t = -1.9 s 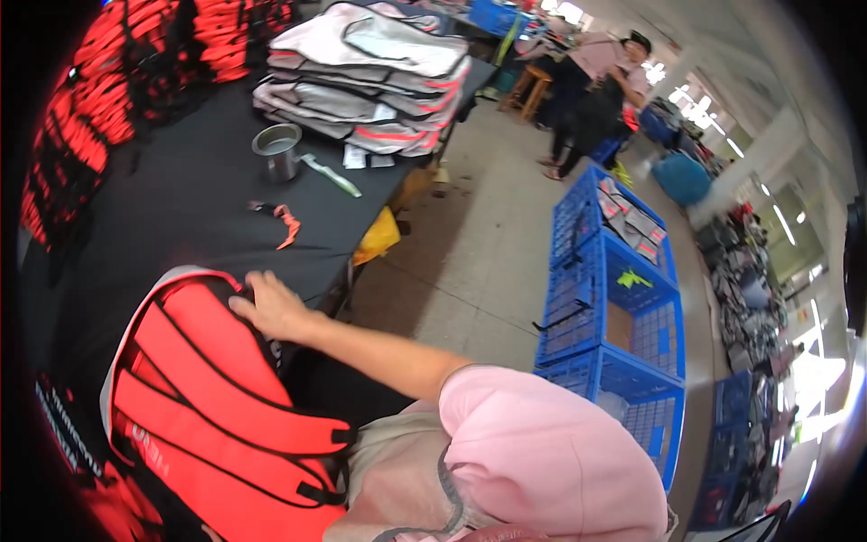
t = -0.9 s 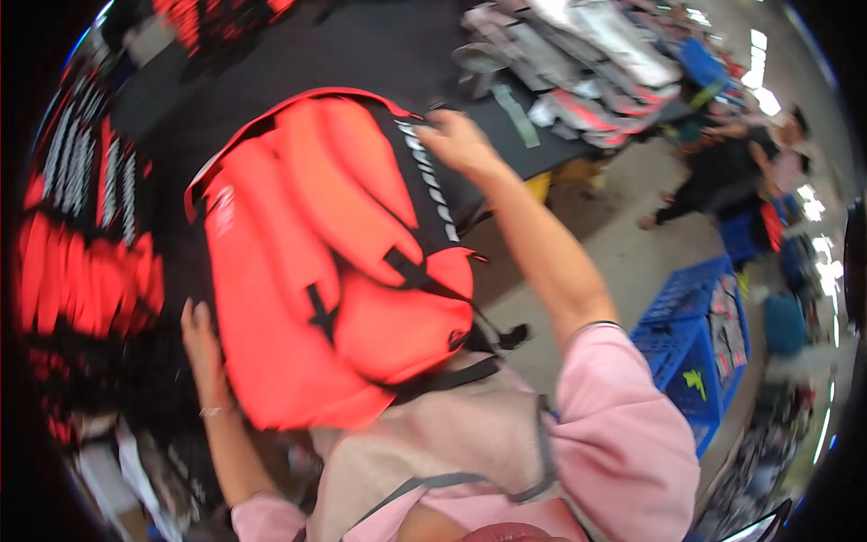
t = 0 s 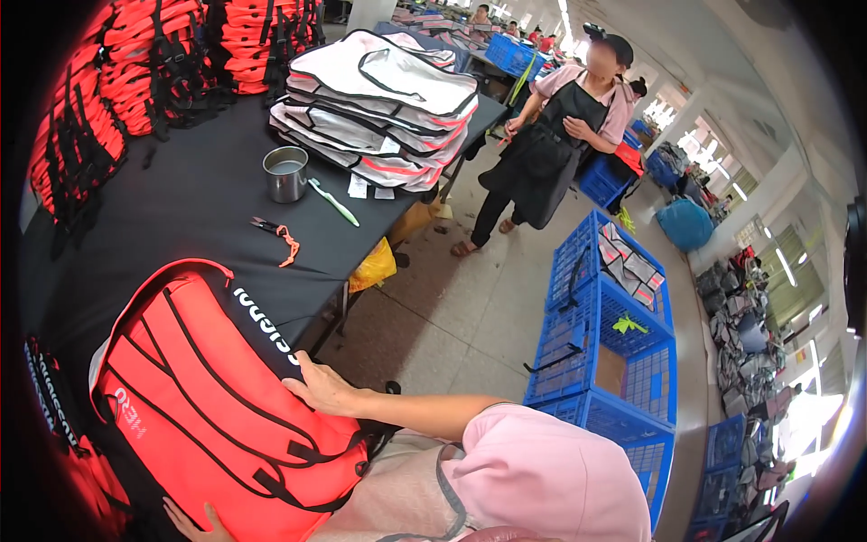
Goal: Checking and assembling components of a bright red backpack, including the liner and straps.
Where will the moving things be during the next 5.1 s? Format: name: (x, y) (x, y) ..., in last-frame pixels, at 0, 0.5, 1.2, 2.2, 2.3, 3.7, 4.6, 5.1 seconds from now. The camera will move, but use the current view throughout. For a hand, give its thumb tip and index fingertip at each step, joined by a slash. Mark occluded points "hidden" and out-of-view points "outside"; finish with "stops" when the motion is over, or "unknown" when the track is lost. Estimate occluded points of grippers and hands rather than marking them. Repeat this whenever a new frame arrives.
bright red backpack with black trim: (224, 406) (224, 422) (218, 415) (186, 411) (185, 417) (209, 447) (189, 413) (187, 414)
left hand: (206, 498)/(167, 498) (212, 505)/(176, 507) (234, 377)/(209, 339) (128, 304)/(125, 251) (132, 310)/(126, 257) outside/(290, 519) (191, 367)/(197, 345) (99, 369)/(78, 333)
right hand: (285, 382)/(294, 358) (228, 403)/(208, 369) (190, 281)/(189, 268) (169, 269)/(144, 252) (173, 275)/(145, 258) (317, 511)/(311, 497) (144, 300)/(164, 313) (186, 253)/(214, 274)

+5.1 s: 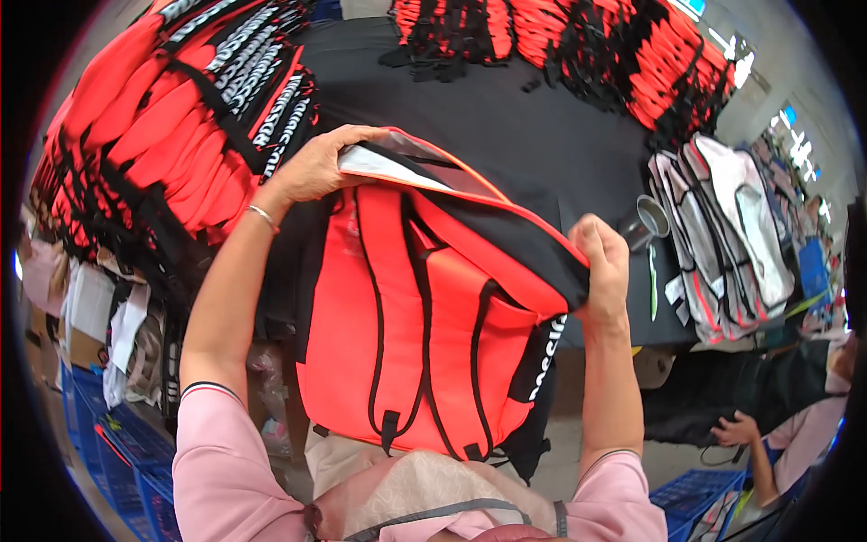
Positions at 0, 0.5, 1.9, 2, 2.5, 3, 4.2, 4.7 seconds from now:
bright red backpack with black trim: (427, 298) (390, 299) (401, 362) (402, 360) (401, 337) (409, 325) (430, 299) (434, 298)
left hand: (377, 175)/(386, 133) (338, 154)/(327, 139) (440, 304)/(490, 232) (437, 290)/(477, 244) (426, 303)/(434, 208) (404, 213)/(413, 187) (368, 220)/(372, 185) (442, 139)/(444, 133)
right hand: (580, 218)/(579, 255) (427, 193)/(419, 132) (439, 127)/(483, 144) (431, 134)/(477, 149) (438, 113)/(463, 122) (446, 172)/(445, 161) (523, 269)/(503, 239) (515, 103)/(530, 98)

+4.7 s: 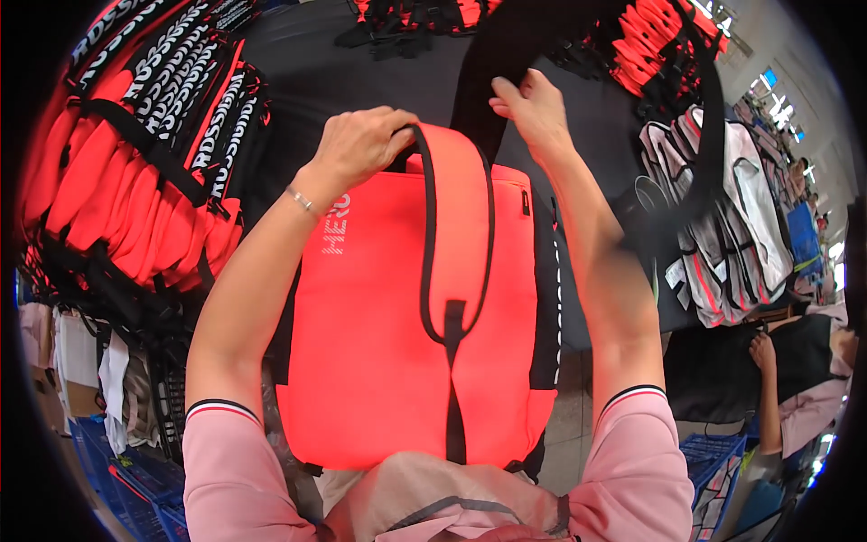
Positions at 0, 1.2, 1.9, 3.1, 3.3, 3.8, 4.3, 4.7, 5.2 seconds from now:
bright red backpack with black trim: (417, 312) (431, 328) (417, 340) (420, 343) (421, 345) (426, 339) (425, 334) (427, 332) (423, 325)
black thread snips with orange cord: hidden (595, 223) (538, 223) (542, 244) (543, 246) (523, 189) (509, 201) (489, 218) (509, 175)
left hand: (408, 130)/(410, 121) (497, 234)/(487, 183) (492, 318)/(492, 278) (477, 241)/(475, 235) (468, 242)/(461, 241) (465, 240)/(463, 227) (466, 235)/(461, 234) (460, 231)/(457, 231) (533, 353)/(523, 342)
right hand: (492, 79)/(508, 71) (594, 227)/(601, 219) (524, 224)/(536, 220) (529, 240)/(537, 240) (530, 243)/(540, 240) (520, 191)/(525, 179) (506, 204)/(513, 195) (492, 226)/(493, 214) (495, 180)/(507, 163)

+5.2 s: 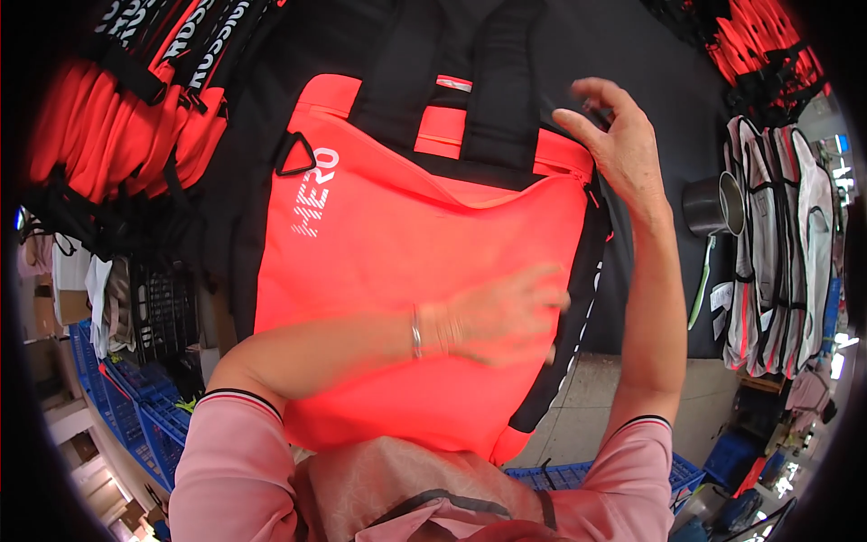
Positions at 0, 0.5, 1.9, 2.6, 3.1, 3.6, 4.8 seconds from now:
black thread snips with orange cord: (591, 111) (533, 121) (492, 164) (530, 140) (523, 145) (443, 142) (517, 103)
left hand: (545, 345)/(538, 328) (467, 160)/(468, 150) (455, 164)/(449, 157) (405, 151)/(402, 137) (393, 143)/(393, 142) (394, 146)/(392, 143) (362, 142)/(352, 117)
right hand: (562, 112)/(583, 97) (517, 124)/(527, 125) (488, 166)/(506, 162) (509, 142)/(526, 143) (505, 154)/(524, 147) (445, 152)/(455, 133) (492, 102)/(499, 112)

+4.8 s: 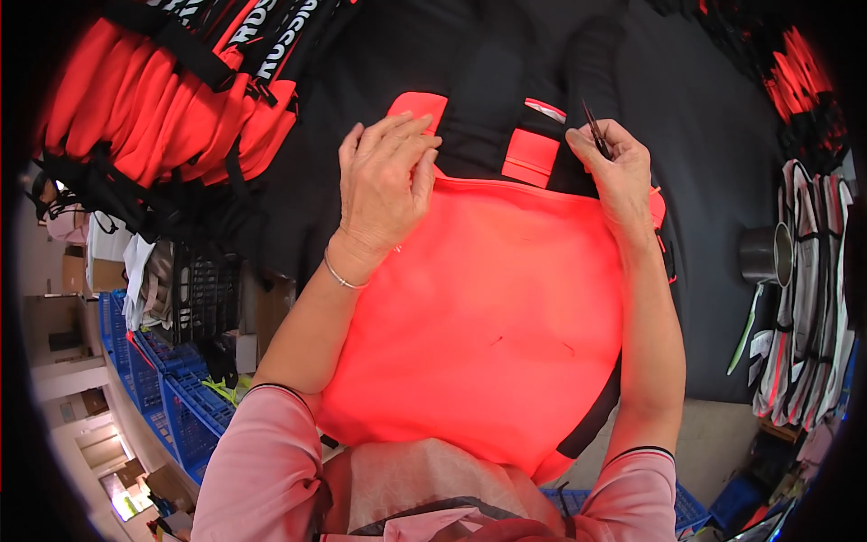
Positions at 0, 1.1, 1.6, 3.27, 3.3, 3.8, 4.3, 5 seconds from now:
bright red backpack with black trim: (481, 298) (459, 288) (454, 294) (455, 291) (455, 291) (455, 290) (454, 289) (486, 282)
black thread snips with orange cord: (596, 134) (512, 137) (487, 136) (505, 139) (506, 140) (507, 141) (518, 135) (650, 129)
left hand: (440, 158)/(430, 131) (439, 132)/(433, 134) (435, 129)/(444, 124) (450, 135)/(450, 136) (450, 135)/(451, 136) (450, 134)/(450, 136) (451, 135)/(451, 134) (441, 95)/(415, 59)
right hand: (572, 131)/(578, 141) (493, 146)/(507, 126) (483, 139)/(470, 108) (499, 145)/(513, 134) (497, 145)/(513, 135) (497, 145)/(514, 139) (506, 139)/(525, 133) (625, 124)/(639, 143)

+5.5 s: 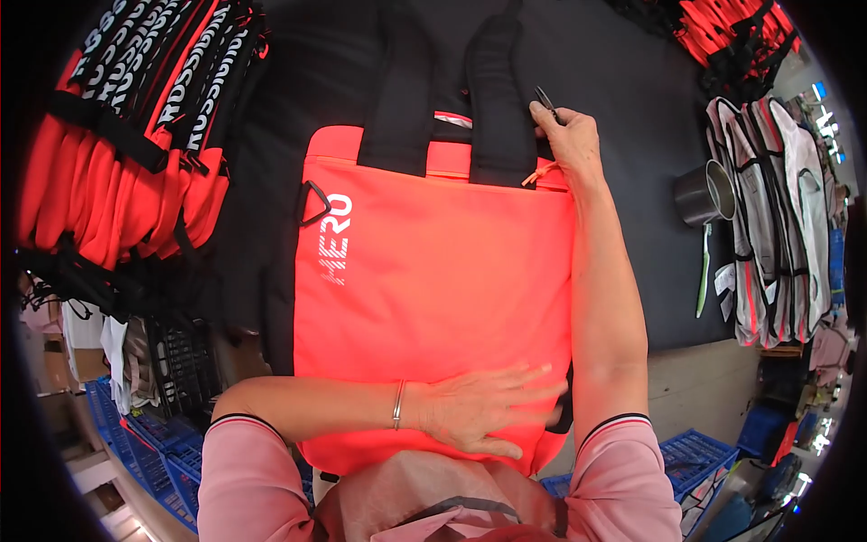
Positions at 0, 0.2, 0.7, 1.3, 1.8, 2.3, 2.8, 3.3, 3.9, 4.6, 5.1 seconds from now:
bright red backpack with black trim: (433, 298) (442, 296) (441, 294) (442, 321) (484, 353) (446, 339) (431, 330) (434, 332) (429, 336) (424, 351) (430, 363)
black thread snips with orange cord: (549, 107) (564, 107) (537, 79) (530, 264) (561, 340) (575, 338) (538, 377) (549, 381) (596, 364) (532, 467) (523, 420)
left hand: (522, 442)/(558, 383) (534, 310)/(549, 259) (523, 390)/(545, 344) (448, 11)/(443, 20) (496, 387)/(513, 353) (484, 364)/(490, 342) (489, 374)/(500, 354) (489, 377)/(502, 360) (451, 418)/(482, 418) (442, 414)/(434, 371) (459, 432)/(460, 390)
right hand: (532, 105)/(540, 131) (545, 106)/(552, 128) (516, 84)/(519, 97) (500, 257)/(505, 219) (526, 335)/(526, 335) (570, 333)/(562, 301) (528, 380)/(538, 373) (526, 382)/(535, 378) (585, 364)/(591, 346) (530, 470)/(525, 455) (487, 428)/(494, 412)

